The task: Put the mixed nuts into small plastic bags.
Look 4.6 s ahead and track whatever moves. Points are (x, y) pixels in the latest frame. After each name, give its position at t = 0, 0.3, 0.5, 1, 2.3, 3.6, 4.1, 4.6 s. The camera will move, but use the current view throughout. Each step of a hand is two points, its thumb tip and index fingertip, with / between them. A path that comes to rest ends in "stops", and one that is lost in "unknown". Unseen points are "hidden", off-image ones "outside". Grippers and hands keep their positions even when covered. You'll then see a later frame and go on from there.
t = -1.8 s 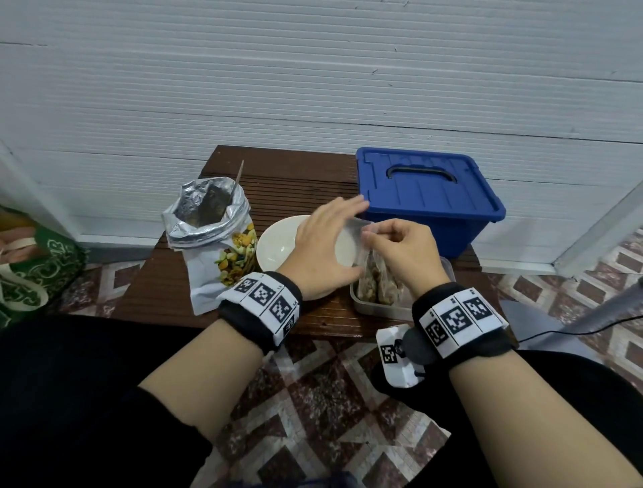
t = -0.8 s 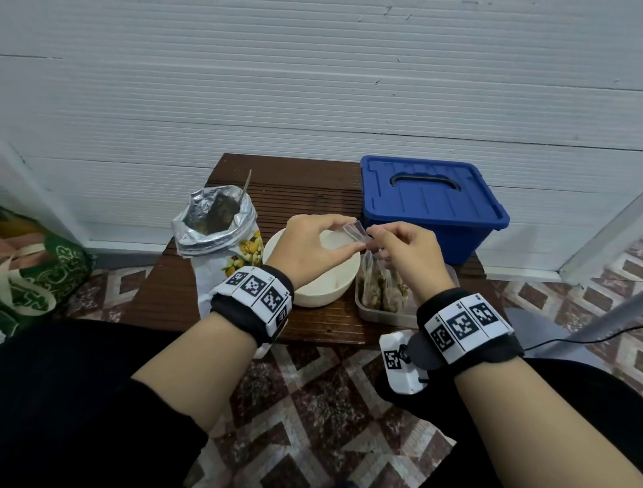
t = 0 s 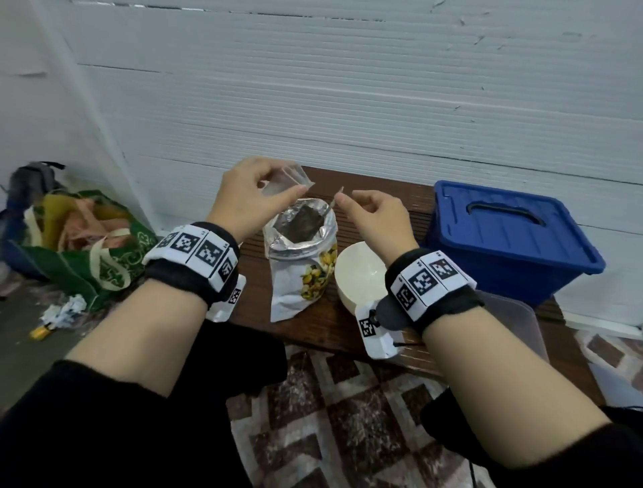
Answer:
small clear plastic bag: (287, 180) (277, 197) (278, 201) (278, 203) (276, 193) (273, 195) (269, 202) (281, 200)
metal spoon: (333, 202) (318, 210) (310, 214) (325, 213) (319, 159) (327, 211) (348, 177) (314, 165)
left hand: (305, 191)/(299, 168) (295, 209)/(289, 188) (299, 216)/(291, 195) (299, 217)/(291, 192) (297, 204)/(286, 192) (288, 200)/(282, 191) (287, 211)/(279, 198) (303, 210)/(295, 193)
right hand: (338, 194)/(348, 195) (330, 186)/(326, 191) (318, 196)/(315, 202) (349, 183)/(336, 194) (353, 128)/(339, 131) (362, 178)/(348, 188) (400, 143)/(381, 153) (344, 131)/(330, 138)

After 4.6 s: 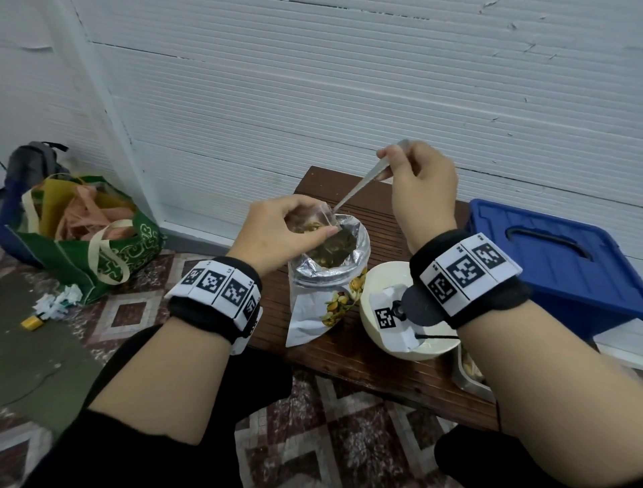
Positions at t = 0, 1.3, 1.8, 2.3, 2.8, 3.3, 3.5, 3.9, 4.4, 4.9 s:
small clear plastic bag: (311, 218) (303, 213) (294, 213) (303, 220) (310, 214) (302, 201) (306, 202) (359, 200) (487, 270) (534, 338)
metal spoon: (359, 186) (367, 233) (383, 213) (372, 194) (371, 171) (368, 221) (362, 231) (367, 227) stops
left hand: (336, 232)/(327, 211) (323, 223)/(314, 212) (316, 223)/(307, 211) (330, 235)/(321, 214) (332, 233)/(320, 201) (322, 216)/(313, 191) (326, 217)/(318, 201) (378, 218)/(374, 195) (509, 300)/(501, 252) (541, 353)/(534, 325)
right hand: (394, 147)/(376, 154) (392, 205)/(378, 214) (441, 178)/(418, 186) (425, 154)/(403, 165) (414, 130)/(396, 137) (407, 188)/(395, 200) (372, 216)/(367, 226) (415, 191)/(400, 205) (511, 256)/(508, 279) (544, 303)/(554, 328)

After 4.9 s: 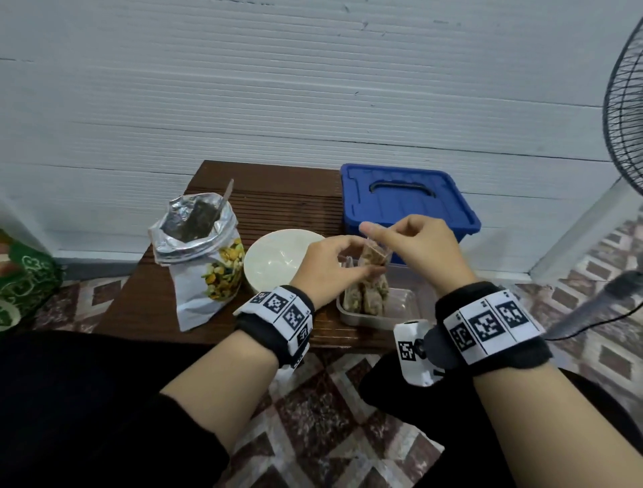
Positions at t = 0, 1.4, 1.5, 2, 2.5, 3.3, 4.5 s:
small clear plastic bag: hidden hidden hidden (334, 236) (340, 251) (350, 275) (188, 178)
left hand: (382, 270)/(376, 249) (301, 285)/(299, 286) (300, 285)/(298, 288) (324, 231)/(325, 231) (322, 230)/(323, 235) (362, 300)/(362, 249) (214, 190)/(198, 157)
right hand: (363, 226)/(383, 246) (380, 245)/(386, 258) (377, 244)/(382, 256) (349, 243)/(347, 247) (349, 266)/(358, 248) (356, 250)/(369, 233) (250, 168)/(258, 179)

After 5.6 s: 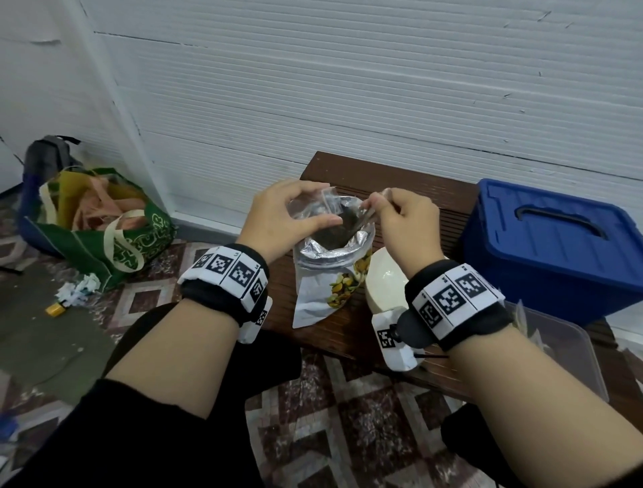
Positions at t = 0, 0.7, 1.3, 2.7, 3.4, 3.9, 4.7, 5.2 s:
metal spoon: (360, 221) (393, 188) (360, 172) (372, 216) (380, 181) (387, 152) (361, 214) (387, 205)
small clear plastic bag: (315, 204) (294, 207) (314, 199) (301, 198) (310, 207) (306, 197) (309, 200) (303, 199)
left hand: (340, 223)/(329, 188) (320, 228)/(313, 195) (346, 218)/(331, 198) (325, 210)/(315, 196) (337, 228)/(328, 196) (330, 209)/(316, 197) stops
right hand: (374, 197)/(363, 213) (445, 149)/(421, 159) (398, 135)/(379, 145) (416, 177)/(396, 188) (426, 142)/(403, 155) (440, 113)/(417, 122) (369, 202)/(360, 220) (433, 167)/(412, 177)

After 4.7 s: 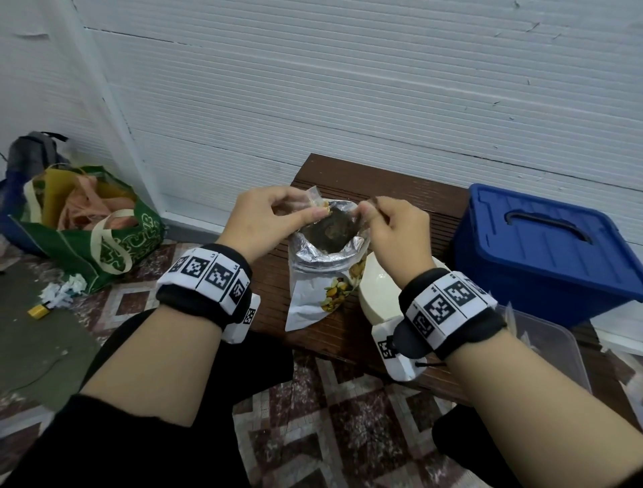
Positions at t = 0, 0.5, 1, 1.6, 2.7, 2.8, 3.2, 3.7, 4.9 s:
metal spoon: (356, 217) (380, 208) (390, 185) (374, 185) (392, 175) (370, 199) (362, 213) (368, 209) (368, 209)
small clear plastic bag: (304, 202) (298, 201) (303, 211) (314, 212) (296, 189) (298, 187) (332, 175) (473, 256) (549, 314)
left hand: (329, 215)/(314, 203) (325, 212)/(310, 201) (329, 229)/(318, 202) (343, 236)/(330, 200) (320, 206)/(310, 181) (322, 204)/(310, 176) (359, 190)/(335, 161) (492, 281)/(484, 238) (508, 318)/(493, 278)
right hand: (363, 205)/(354, 223) (426, 171)/(405, 181) (439, 146)/(415, 158) (416, 149)/(393, 161) (448, 132)/(424, 140) (409, 160)/(395, 181) (383, 183)/(375, 203) (497, 241)/(500, 276) (571, 287)/(569, 305)

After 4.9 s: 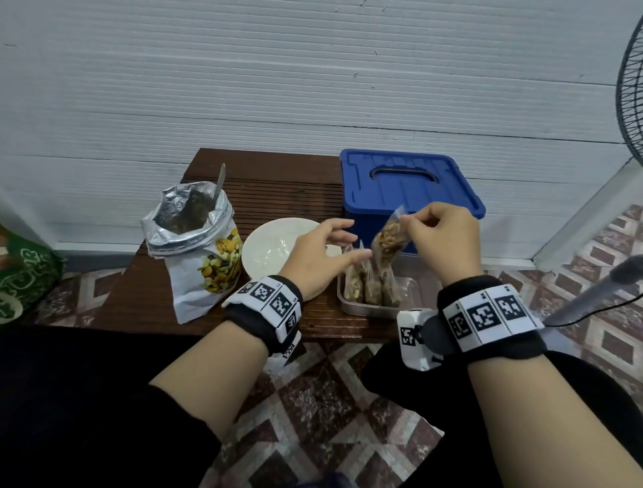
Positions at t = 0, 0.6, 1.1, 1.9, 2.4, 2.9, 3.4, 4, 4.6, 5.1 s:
small clear plastic bag: (389, 241) (397, 265) (397, 267) (397, 267) hidden hidden hidden hidden hidden hidden
small clear plastic bag: hidden hidden hidden hidden (325, 222) (335, 228) (350, 262) (347, 247) stops
left hand: (366, 255)/(353, 224) (317, 260)/(304, 244) (313, 276)/(313, 272) (303, 284)/(308, 272) (318, 217)/(319, 207) (313, 232)/(310, 211) (352, 288)/(363, 233) (357, 278)/(349, 227) (357, 277)/(351, 226) (353, 268)/(348, 233)
right hand: (403, 215)/(405, 230) (393, 250)/(399, 263) (394, 239)/(401, 251) (396, 238)/(402, 251) (379, 223)/(379, 233) (352, 241)/(350, 242) (346, 260)/(363, 213) (349, 239)/(356, 219) (354, 238)/(357, 221) (351, 240)/(362, 222)

